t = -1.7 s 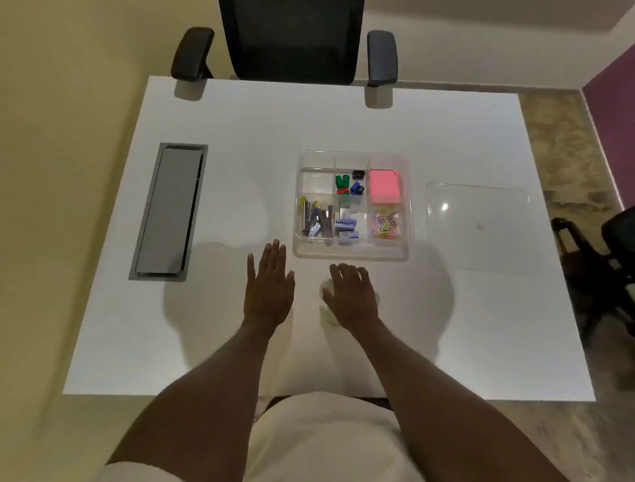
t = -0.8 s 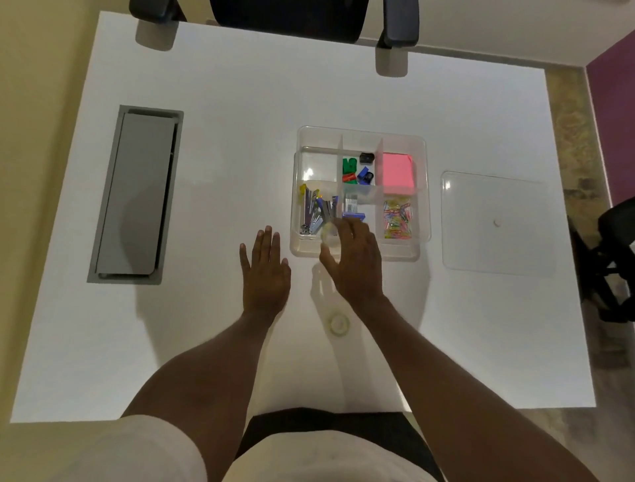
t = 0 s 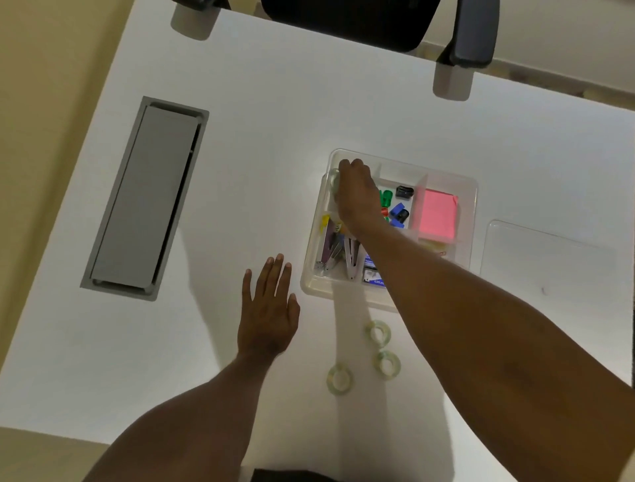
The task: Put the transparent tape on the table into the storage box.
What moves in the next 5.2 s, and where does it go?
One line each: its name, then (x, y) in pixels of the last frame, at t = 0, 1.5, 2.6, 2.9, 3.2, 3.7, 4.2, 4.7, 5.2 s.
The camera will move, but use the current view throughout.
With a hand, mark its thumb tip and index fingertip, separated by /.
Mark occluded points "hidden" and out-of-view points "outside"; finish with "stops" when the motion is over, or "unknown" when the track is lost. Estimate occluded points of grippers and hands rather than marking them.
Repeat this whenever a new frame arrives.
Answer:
transparent tape roll: (377, 333) (370, 314) (344, 226) (337, 202) stops
transparent tape roll: (387, 365) (387, 365) (387, 365) (387, 365) (387, 365) (385, 366) (385, 363) (371, 269) (359, 187)
right hand: (353, 193)/(346, 177) (359, 321)/(381, 302) (329, 195)/(352, 182) (342, 194)/(358, 187) (353, 249)/(357, 247) (373, 378)/(391, 360) (376, 379)/(398, 359) (358, 286)/(375, 259) (365, 198)/(368, 181)

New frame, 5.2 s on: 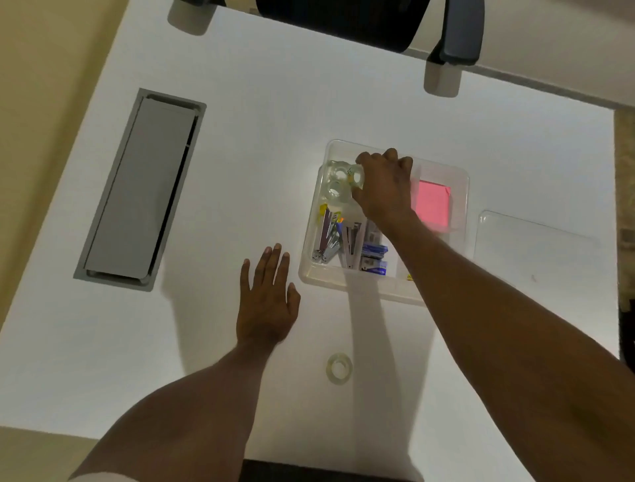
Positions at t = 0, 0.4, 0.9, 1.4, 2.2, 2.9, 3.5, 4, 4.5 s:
transparent tape roll: (339, 368) (339, 368) (339, 368) (339, 368) (338, 340) (359, 182) (350, 176) hidden hidden
right hand: (361, 187)/(364, 170) (364, 190)/(365, 175) (348, 232)/(353, 226) (337, 356)/(350, 339) (327, 343)/(344, 317) (350, 189)/(367, 173) (347, 175)/(363, 170) (366, 173)/(344, 161) (357, 173)/(336, 161)

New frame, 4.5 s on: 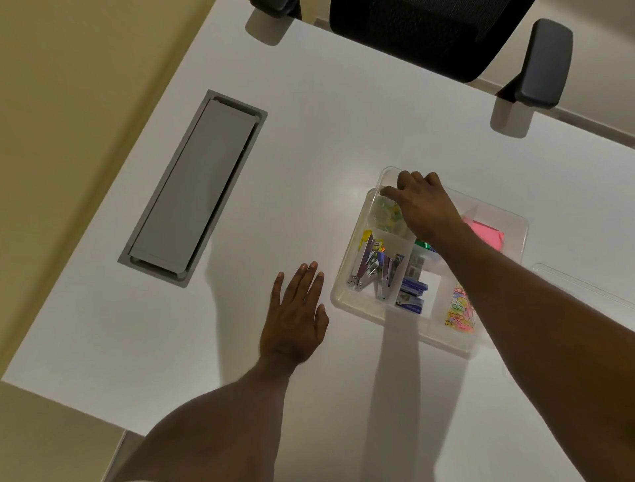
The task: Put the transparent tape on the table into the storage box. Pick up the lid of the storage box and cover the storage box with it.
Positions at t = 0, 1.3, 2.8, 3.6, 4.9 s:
left hand: (322, 306)/(317, 274) (322, 305)/(317, 274) (322, 305)/(318, 273) (321, 304)/(317, 272) (322, 416)/(311, 368)
right hand: (407, 204)/(388, 188) (405, 220)/(378, 203) (397, 223)/(393, 213) (403, 262)/(408, 237) outside/(405, 435)

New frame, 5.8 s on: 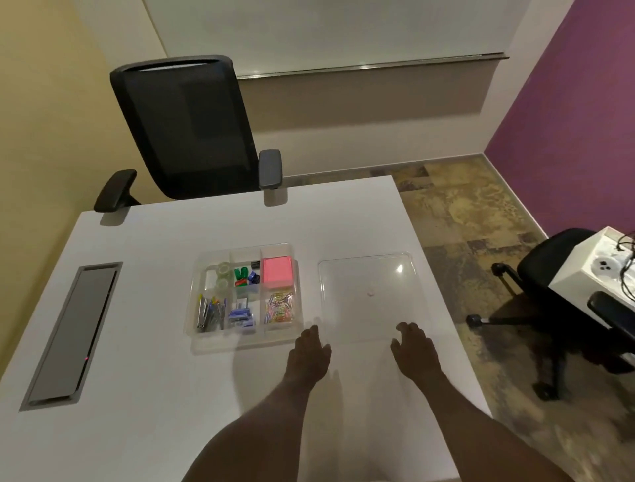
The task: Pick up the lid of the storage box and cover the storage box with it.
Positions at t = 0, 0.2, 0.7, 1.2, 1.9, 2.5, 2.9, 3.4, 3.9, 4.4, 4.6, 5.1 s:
clear plastic lid: (370, 294) (370, 294) (370, 294) (371, 298) (335, 274) (239, 234) (225, 253) (239, 287) (242, 289) stops
left hand: (326, 344)/(314, 326) (335, 326)/(322, 313) (335, 304)/(319, 299) (325, 301)/(316, 300) (268, 287)/(276, 288) (165, 239)/(169, 236) (157, 250)/(154, 252) (183, 292)/(178, 291) (191, 291)/(189, 291) (197, 291)/(194, 292) (196, 292)/(194, 294) (204, 270)/(193, 259)
right hand: (394, 340)/(399, 330) (408, 320)/(411, 310) (421, 295)/(431, 287) (418, 287)/(422, 287) (396, 263)/(391, 263) (305, 231)/(303, 227) (286, 241)/(287, 238) (289, 276)/(292, 273) (290, 277)/(292, 278) (292, 274)/(295, 275) (294, 277)/(297, 277) (281, 264)/(290, 247)

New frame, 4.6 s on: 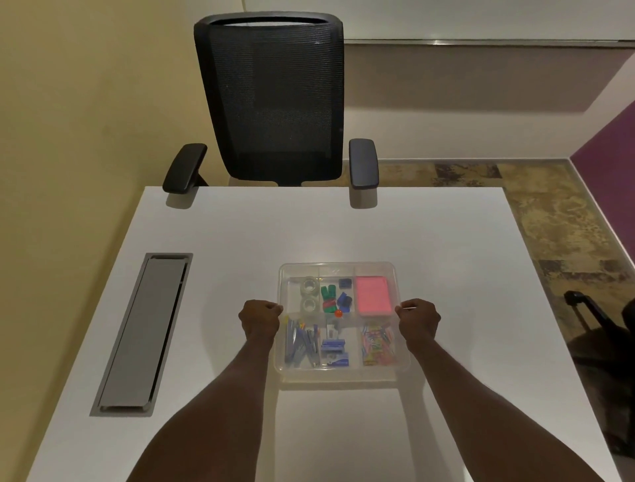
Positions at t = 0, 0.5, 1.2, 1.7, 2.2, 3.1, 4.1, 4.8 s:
left hand: (281, 310)/(278, 310) (295, 287)/(280, 270) (304, 283)/(286, 263) (339, 325)/(331, 287) (316, 363)/(305, 332) (312, 395)/(292, 354) (341, 369)/(330, 320) (339, 359)/(329, 311)
right hand: (399, 310)/(401, 310) (386, 293)/(396, 273) (383, 290)/(386, 264) (385, 310)/(388, 286) (384, 378)/(389, 352) (375, 413)/(390, 370) (335, 373)/(348, 324) (332, 359)/(347, 315)

